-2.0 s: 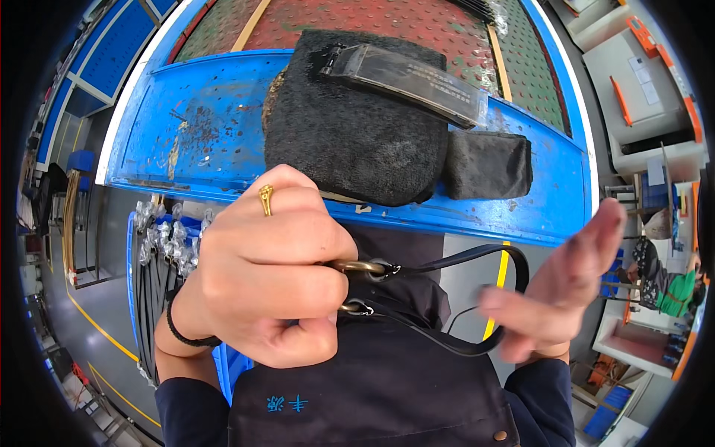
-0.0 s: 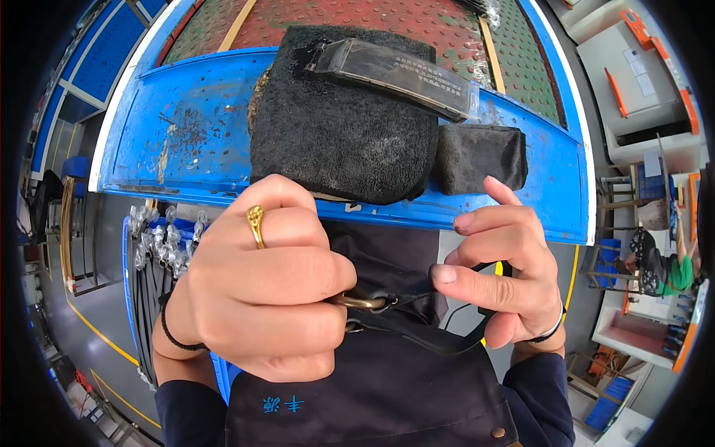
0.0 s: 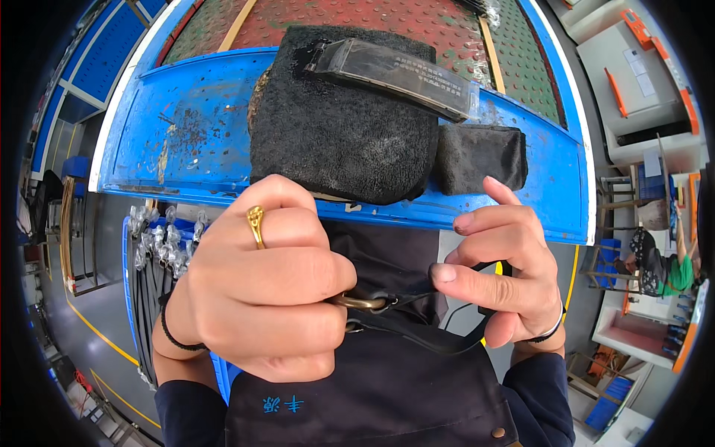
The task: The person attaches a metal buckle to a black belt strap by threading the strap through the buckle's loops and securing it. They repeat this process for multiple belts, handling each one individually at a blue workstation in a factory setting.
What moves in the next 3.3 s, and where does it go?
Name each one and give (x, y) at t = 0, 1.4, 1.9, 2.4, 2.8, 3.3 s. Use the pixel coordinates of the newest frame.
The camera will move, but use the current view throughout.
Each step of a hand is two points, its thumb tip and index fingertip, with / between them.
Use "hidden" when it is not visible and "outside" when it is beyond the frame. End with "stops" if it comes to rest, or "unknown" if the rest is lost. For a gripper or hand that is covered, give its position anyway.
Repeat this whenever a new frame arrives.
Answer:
black strap with brass clasps: (505, 270) hidden (691, 203) (687, 197) (660, 151) (589, 119)
left hand: (316, 325)/(306, 315) (185, 181)/(220, 202) (535, 254)/(561, 241) (575, 272)/(599, 257) (544, 209)/(589, 206) (162, 93)/outside
right hand: (498, 371)/(432, 286) (496, 203)/(501, 184) (533, 285)/(533, 255) (582, 262)/(573, 249) (604, 263)/(600, 265) (634, 230)/(634, 225)

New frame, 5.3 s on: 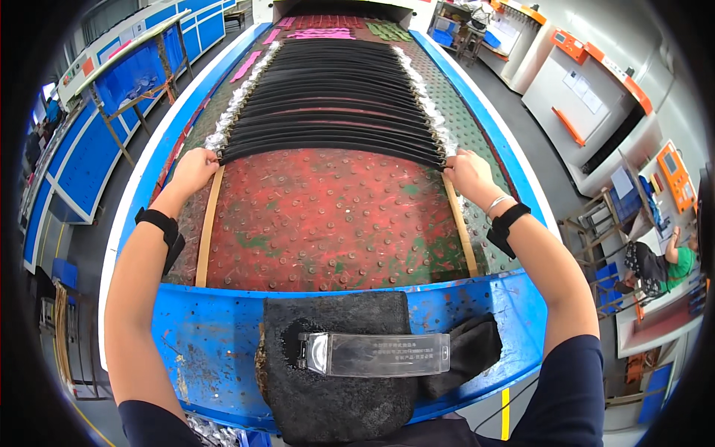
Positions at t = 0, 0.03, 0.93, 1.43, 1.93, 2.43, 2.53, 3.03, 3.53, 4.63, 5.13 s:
black strap with brass clasps: hidden hidden hidden hidden hidden hidden hidden outside outside outside (429, 442)
left hand: (213, 167)/(211, 167) (213, 167)/(211, 167) (217, 168)/(206, 150) (146, 234)/(138, 203) outside outside outside outside outside outside outside
right hand: (448, 171)/(451, 171) (449, 171)/(451, 171) (458, 172)/(460, 163) (535, 265)/(538, 249) (487, 384)/(483, 371) (422, 440)/(413, 421) (410, 441)/(401, 423) (393, 440)/(385, 424) outside outside outside

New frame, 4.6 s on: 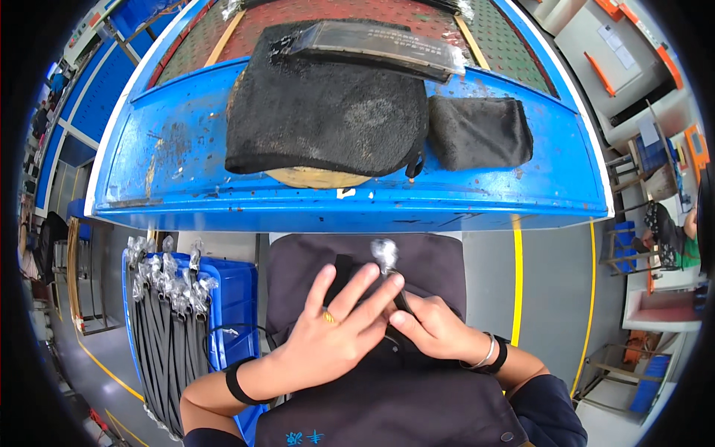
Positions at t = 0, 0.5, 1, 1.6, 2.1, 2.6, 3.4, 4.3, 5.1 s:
black strap with brass clasps: (404, 313) (446, 298) (472, 272) (450, 266) (412, 281) (368, 309) (419, 369) (417, 374) (427, 281)
clear plastic edge-paint applicator box: (380, 47) (380, 47) (380, 47) (380, 47) (380, 47) (405, 63) (447, 314) (446, 322) (457, 316)
left hand: (372, 331)/(376, 324) (355, 335)/(345, 329) (341, 331)/(342, 313) (312, 334)/(305, 324) (259, 336)/(248, 324) (254, 336)/(251, 323) (314, 365)/(311, 351) (312, 362)/(309, 351) (327, 362)/(301, 363)
right hand: (394, 315)/(389, 309) (371, 338)/(373, 319) (408, 320)/(415, 309) (399, 321)/(402, 302) (482, 92)/(502, 42) (484, 98)/(484, 64) (540, 321)/(535, 213) (529, 349)/(541, 225) (546, 319)/(534, 207)

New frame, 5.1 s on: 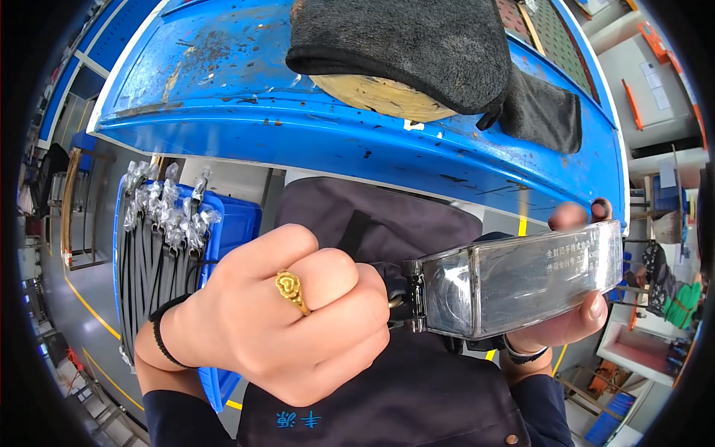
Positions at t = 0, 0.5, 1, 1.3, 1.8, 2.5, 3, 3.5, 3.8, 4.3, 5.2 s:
black strap with brass clasps: (497, 236) (498, 225) (506, 236) (499, 215) (503, 214) (490, 223) (488, 243) (479, 277) (465, 282) (482, 272) (453, 285)
clear plastic edge-paint applicator box: (516, 282) (542, 270) outside (505, 24) stops
left hand: (360, 320)/(330, 317) (333, 303)/(320, 298) (318, 294)/(320, 283) (306, 285)/(313, 269) (353, 292)/(353, 283) (352, 303)/(353, 294) (351, 304)/(347, 293) (291, 304)/(302, 286) (296, 309)/(305, 294) (303, 309)/(305, 301) (319, 310)/(307, 301)
right hand: (605, 295)/(586, 192) (616, 291)/(609, 201) (563, 11)/outside (591, 72)/(585, 46) (417, 353)/(414, 295) (447, 355)/(423, 285) (528, 270)/(510, 176) (514, 254)/(498, 196) (422, 352)/(398, 296) (559, 156)/(554, 116) (434, 362)/(402, 292)

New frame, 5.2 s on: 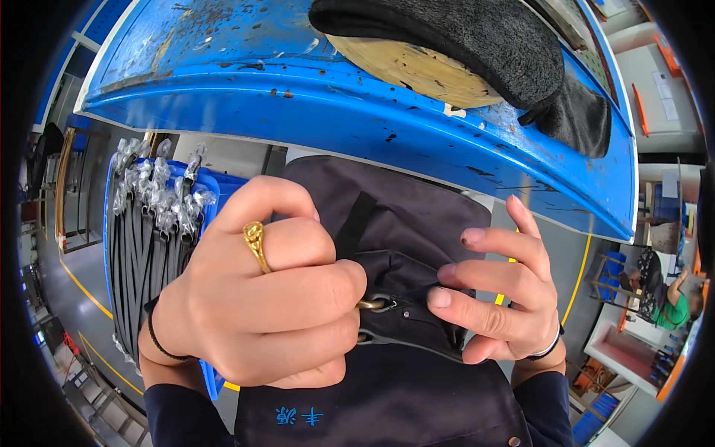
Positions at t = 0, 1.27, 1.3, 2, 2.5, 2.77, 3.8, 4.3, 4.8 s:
black strap with brass clasps: (492, 302) (538, 300) (537, 299) (534, 290) (517, 249) (491, 242) (603, 231) (592, 227) (584, 227)
clear plastic edge-paint applicator box: (562, 22) (562, 22) (562, 22) (562, 22) (562, 22) outside (584, 334) (583, 325) (580, 326)
left hand: (335, 325)/(322, 316) (335, 327)/(316, 312) (335, 326)/(316, 309) (333, 328)/(322, 316) (296, 313)/(305, 300) (302, 313)/(312, 297) (441, 327)/(477, 314) (448, 324)/(478, 311) (439, 322)/(469, 309)
right hand: (460, 381)/(427, 302) (601, 208)/(584, 157) (597, 237)/(574, 170) (619, 212)/(611, 140) (614, 99)/(621, 59) (571, 50)/(579, 18) (621, 361)/(639, 274) (618, 355)/(638, 268) (613, 366)/(642, 278)

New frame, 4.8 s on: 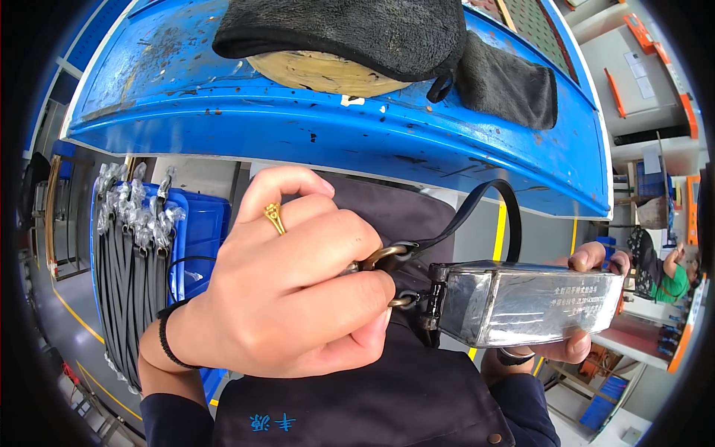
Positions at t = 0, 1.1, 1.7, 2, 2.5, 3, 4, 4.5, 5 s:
black strap with brass clasps: (506, 190) (526, 168) hidden hidden hidden hidden hidden (622, 84) (595, 101)
clear plastic edge-paint applicator box: (525, 304) (512, 292) (639, 85) outside outside stops
left hand: (353, 304)/(376, 288) (362, 309)/(354, 299) (57, 256)/(78, 223) (53, 241)/(70, 225) (167, 223)/(120, 203) (261, 257)/(218, 264) (194, 263)/(147, 232) (273, 336)/(247, 292) (277, 353)/(249, 310)
right hand: (587, 348)/(614, 245) (593, 315)/(595, 216) (672, 174)/(657, 131) outside (495, 144)/(489, 130) (321, 349)/(297, 293) (533, 125)/(533, 111) (441, 385)/(454, 316) (632, 342)/(630, 272)

